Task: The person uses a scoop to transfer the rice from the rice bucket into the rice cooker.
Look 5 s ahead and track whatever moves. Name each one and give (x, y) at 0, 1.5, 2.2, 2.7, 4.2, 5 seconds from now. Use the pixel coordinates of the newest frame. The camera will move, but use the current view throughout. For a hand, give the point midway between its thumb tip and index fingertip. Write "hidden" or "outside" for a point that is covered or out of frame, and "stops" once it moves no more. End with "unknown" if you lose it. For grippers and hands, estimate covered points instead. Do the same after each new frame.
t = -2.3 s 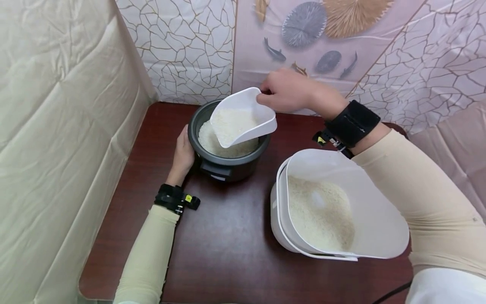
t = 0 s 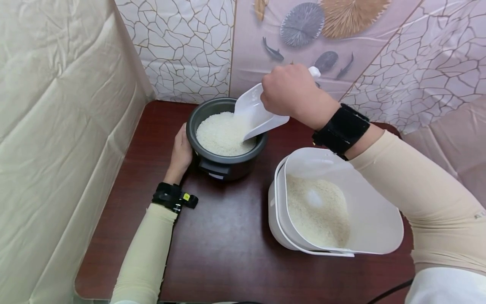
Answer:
white plastic rice scoop: (260, 111) (257, 103) (271, 101) (288, 107) (318, 134) (338, 160)
right hand: (279, 94) (282, 89) (301, 91) (322, 99) (348, 133) (361, 155)

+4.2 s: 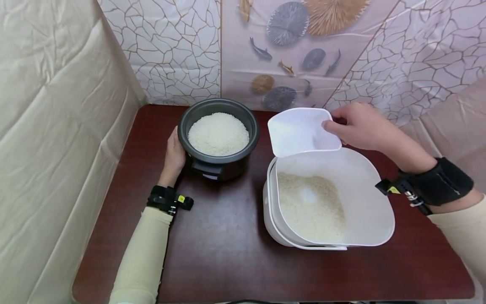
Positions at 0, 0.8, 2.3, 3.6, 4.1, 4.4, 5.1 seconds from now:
white plastic rice scoop: (307, 131) (327, 156) (304, 181) (300, 191) (301, 193) (300, 196) (300, 197)
right hand: (335, 128) (349, 150) (319, 174) (305, 179) stops

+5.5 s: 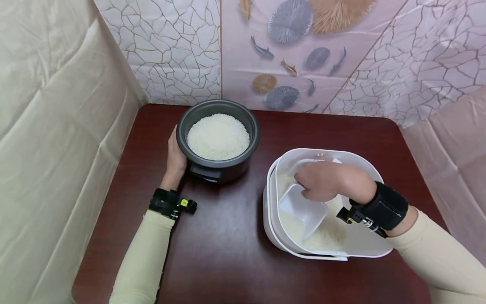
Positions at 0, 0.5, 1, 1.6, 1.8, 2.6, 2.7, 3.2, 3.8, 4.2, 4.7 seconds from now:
white plastic rice scoop: (303, 209) (305, 213) (306, 211) (308, 211) (309, 211) (316, 209) (316, 207) (322, 192) (326, 178) (322, 159) (290, 128)
right hand: (309, 189) (310, 194) (313, 192) (315, 189) (315, 189) (326, 186) (327, 185) (339, 171) (345, 156) (342, 138) (313, 108)

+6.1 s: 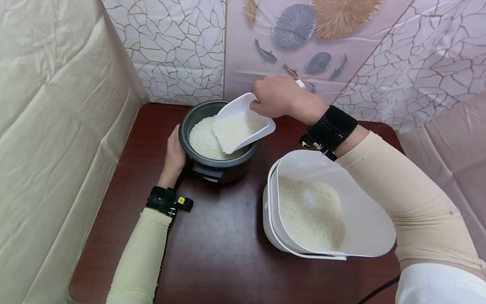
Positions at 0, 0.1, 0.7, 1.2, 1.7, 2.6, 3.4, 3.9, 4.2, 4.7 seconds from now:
white plastic rice scoop: (245, 122) (246, 122) (250, 120) (251, 117) (249, 116) (248, 106) (258, 107) (269, 113) (291, 125) (317, 145)
right hand: (266, 102) (265, 102) (267, 102) (267, 99) (267, 99) (270, 81) (286, 94) (300, 98) (323, 108) (351, 129)

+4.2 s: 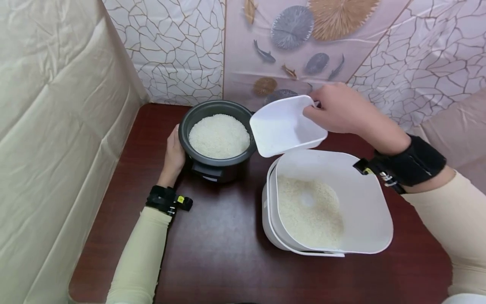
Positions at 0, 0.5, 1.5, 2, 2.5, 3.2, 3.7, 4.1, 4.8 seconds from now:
white plastic rice scoop: (289, 124) (315, 145) (320, 174) (311, 189) (302, 184) (299, 187) (298, 191) (299, 196) (300, 203)
right hand: (321, 108) (348, 129) (342, 159) (324, 174) (312, 172) (304, 175) (302, 176) (303, 182) (301, 186)

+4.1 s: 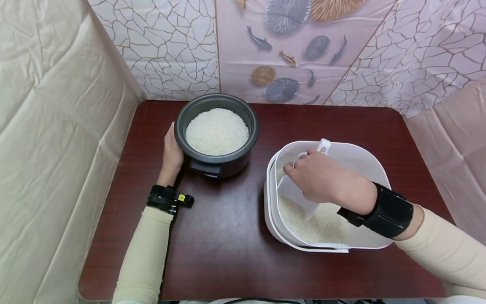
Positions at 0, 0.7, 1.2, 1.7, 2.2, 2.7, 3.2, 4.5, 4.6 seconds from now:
white plastic rice scoop: (300, 191) (302, 198) (303, 199) (303, 199) (305, 201) (307, 206) (313, 202) (329, 172) hidden
right hand: (304, 177) (301, 181) (297, 183) (301, 179) (300, 179) (306, 182) (315, 177) (336, 151) unknown

